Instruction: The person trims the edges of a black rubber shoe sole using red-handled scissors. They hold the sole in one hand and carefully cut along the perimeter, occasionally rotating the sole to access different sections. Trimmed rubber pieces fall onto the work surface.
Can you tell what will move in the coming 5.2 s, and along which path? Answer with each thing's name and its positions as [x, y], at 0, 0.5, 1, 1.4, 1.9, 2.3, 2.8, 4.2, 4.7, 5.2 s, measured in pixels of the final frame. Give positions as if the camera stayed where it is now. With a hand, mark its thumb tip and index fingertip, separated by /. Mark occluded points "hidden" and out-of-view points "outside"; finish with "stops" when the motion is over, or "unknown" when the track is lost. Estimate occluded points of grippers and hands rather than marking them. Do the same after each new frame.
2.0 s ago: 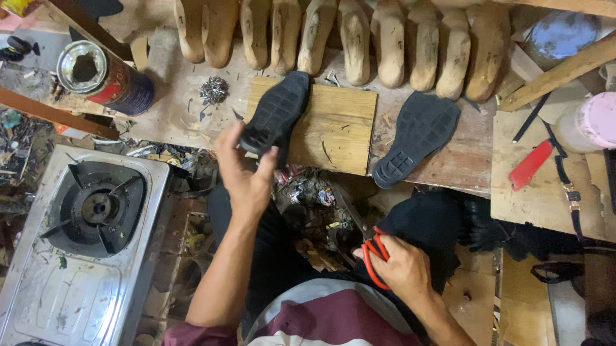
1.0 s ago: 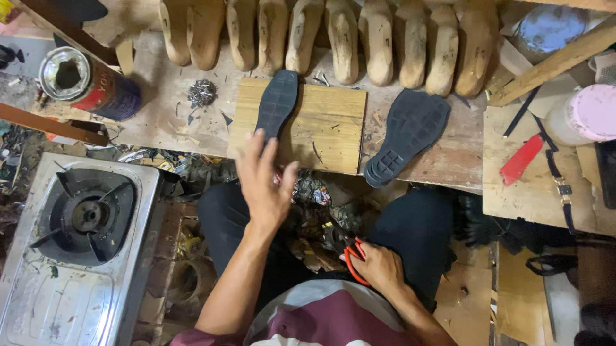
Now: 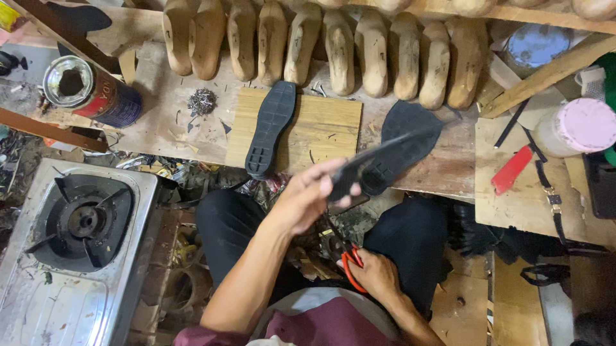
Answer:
red-handled scissors: [347, 254] [356, 243] [351, 257] [360, 247] [400, 213] [390, 216] [356, 234] [361, 249] [362, 253] [364, 247]
black rubber shoe sole: [385, 157] [313, 136] [308, 135] [296, 121] [317, 230] [319, 210] [281, 189] [258, 174] [268, 176] [258, 175]
left hand: [328, 184]/[346, 165] [308, 171]/[317, 154] [323, 192]/[326, 149] [280, 143]/[281, 122] [266, 192]/[281, 173] [332, 228]/[332, 196] [292, 199]/[294, 181] [292, 203]/[289, 181] [294, 205]/[290, 180] [279, 190]/[273, 162]
right hand: [338, 258]/[355, 259] [346, 254]/[355, 253] [343, 269]/[357, 272] [348, 261]/[358, 255] [378, 237]/[381, 216] [361, 234]/[370, 217] [336, 252]/[358, 227] [347, 274]/[366, 255] [353, 272]/[367, 256] [349, 267]/[367, 253]

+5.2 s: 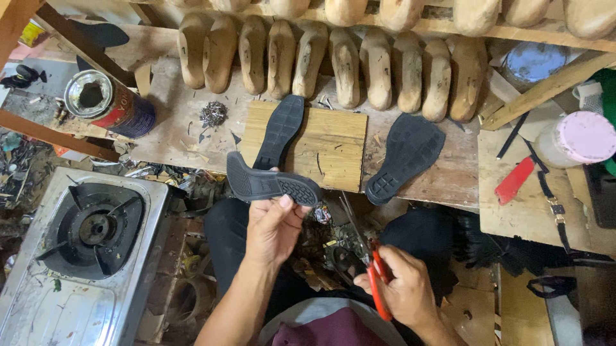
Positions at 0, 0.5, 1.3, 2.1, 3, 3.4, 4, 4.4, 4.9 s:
red-handled scissors: [371, 257] [361, 253] [375, 264] [362, 265] [359, 271] [363, 262] [366, 260] [361, 255] [355, 257]
black rubber shoe sole: [268, 184] [280, 195] [279, 188] [298, 195] [309, 208] [325, 214] [321, 221] stops
left hand: [288, 199]/[281, 171] [300, 211]/[294, 180] [287, 212]/[294, 189] [306, 208]/[308, 198] [318, 217]/[318, 201] [333, 225]/[334, 209] [311, 210]/[308, 185] [314, 215]/[312, 190] [319, 222]/[318, 197]
right hand: [356, 277]/[373, 262] [342, 276]/[365, 255] [366, 286]/[382, 269] [358, 287]/[367, 274] [353, 285]/[351, 277] [363, 278]/[357, 278] [353, 279]/[362, 273] [347, 273]/[366, 252] [340, 273]/[356, 254]

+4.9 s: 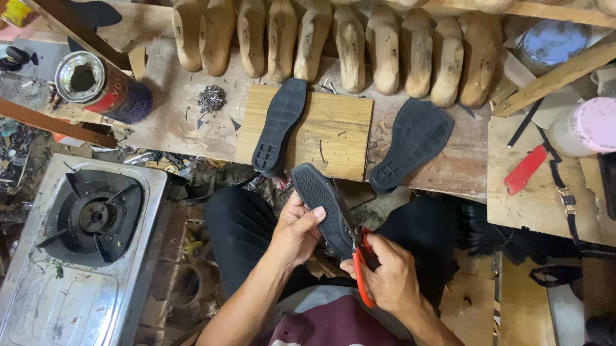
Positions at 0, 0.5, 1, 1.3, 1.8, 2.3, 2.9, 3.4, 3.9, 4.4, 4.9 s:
left hand: [322, 211]/[320, 186] [320, 210]/[318, 184] [316, 210]/[315, 183] [317, 213]/[316, 185] [318, 215]/[318, 186] [317, 217]/[318, 185] [313, 218]/[314, 187] [311, 209]/[318, 189] stops

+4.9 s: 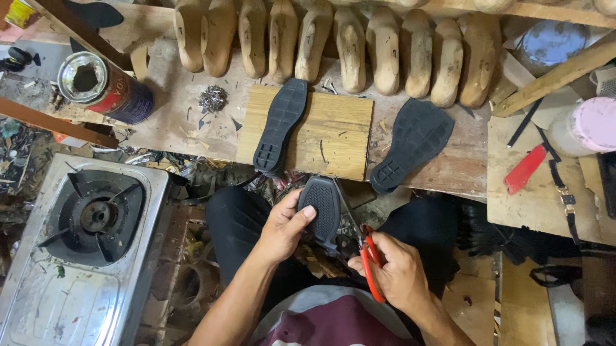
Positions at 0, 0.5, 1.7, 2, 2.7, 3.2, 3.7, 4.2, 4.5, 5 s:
red-handled scissors: [363, 243] [367, 246] [373, 246] [372, 247] [379, 236] [440, 208] [377, 246] [358, 247] [359, 247] [362, 253]
black rubber shoe sole: [320, 210] [315, 209] [306, 220] [306, 222] [328, 241] [381, 210] [276, 169] [281, 179] [282, 179] [277, 179]
left hand: [312, 209]/[319, 193] [307, 209]/[313, 188] [300, 220]/[312, 201] [301, 222]/[313, 203] [324, 241]/[339, 222] [341, 250]/[361, 228] [288, 189]/[275, 160] [291, 196]/[278, 165] [291, 197]/[278, 166] [287, 197]/[275, 169]
right hand: [351, 262]/[365, 244] [355, 262]/[367, 252] [363, 272]/[378, 245] [362, 272]/[377, 246] [365, 261]/[373, 247] [401, 231]/[396, 225] [366, 263]/[365, 242] [345, 272]/[361, 244] [345, 272]/[364, 248] [346, 276]/[370, 259]

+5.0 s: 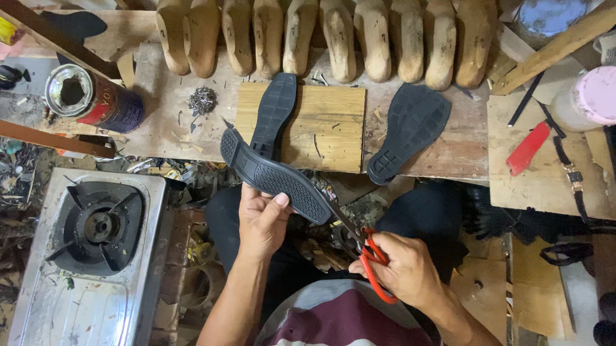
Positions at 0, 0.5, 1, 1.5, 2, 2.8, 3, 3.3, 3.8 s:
black rubber shoe sole: [272, 178] [289, 186] [280, 185] [280, 186] [282, 188] [288, 196] [300, 201] [305, 202] [312, 206]
left hand: [284, 195]/[270, 168] [298, 205]/[289, 179] [284, 194]/[277, 175] [286, 197]/[276, 175] [289, 202]/[282, 177] [288, 195]/[286, 180] [298, 201]/[296, 185] [305, 203]/[304, 188] [292, 191]/[297, 172]

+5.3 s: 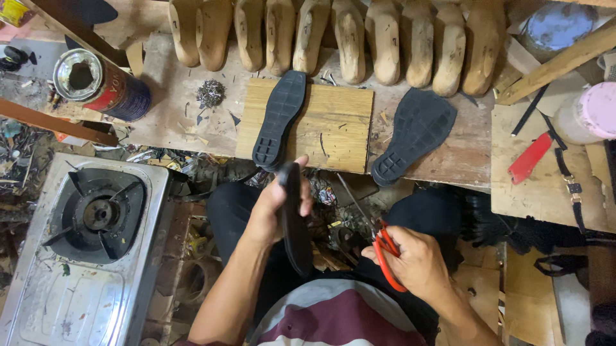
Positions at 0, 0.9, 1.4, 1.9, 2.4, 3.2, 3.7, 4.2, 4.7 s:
red-handled scissors: [377, 235] [371, 227] [379, 228] [377, 228] [379, 227] [412, 227] [391, 227] [375, 223] [370, 233]
black rubber shoe sole: [293, 219] [309, 227] [278, 108] [278, 122] [284, 116] stops
black rubber shoe sole: [414, 135] [414, 135] [414, 135] [414, 135] [414, 135] [417, 125] [321, 144] [291, 150] [285, 153]
left hand: [286, 190]/[307, 159] [302, 184]/[331, 201] [275, 154]/[245, 126] [274, 166]/[269, 154] [334, 181]/[325, 159] [370, 143]/[371, 133] [331, 177]/[330, 153] [310, 175]/[296, 147] [305, 185]/[292, 159]
right hand: [367, 250]/[382, 243] [358, 248]/[380, 228] [366, 244]/[384, 233] [366, 242]/[384, 235] [369, 242]/[382, 235] [397, 239]/[399, 227] [378, 242]/[385, 229] [357, 243]/[377, 225] [356, 250]/[377, 236]

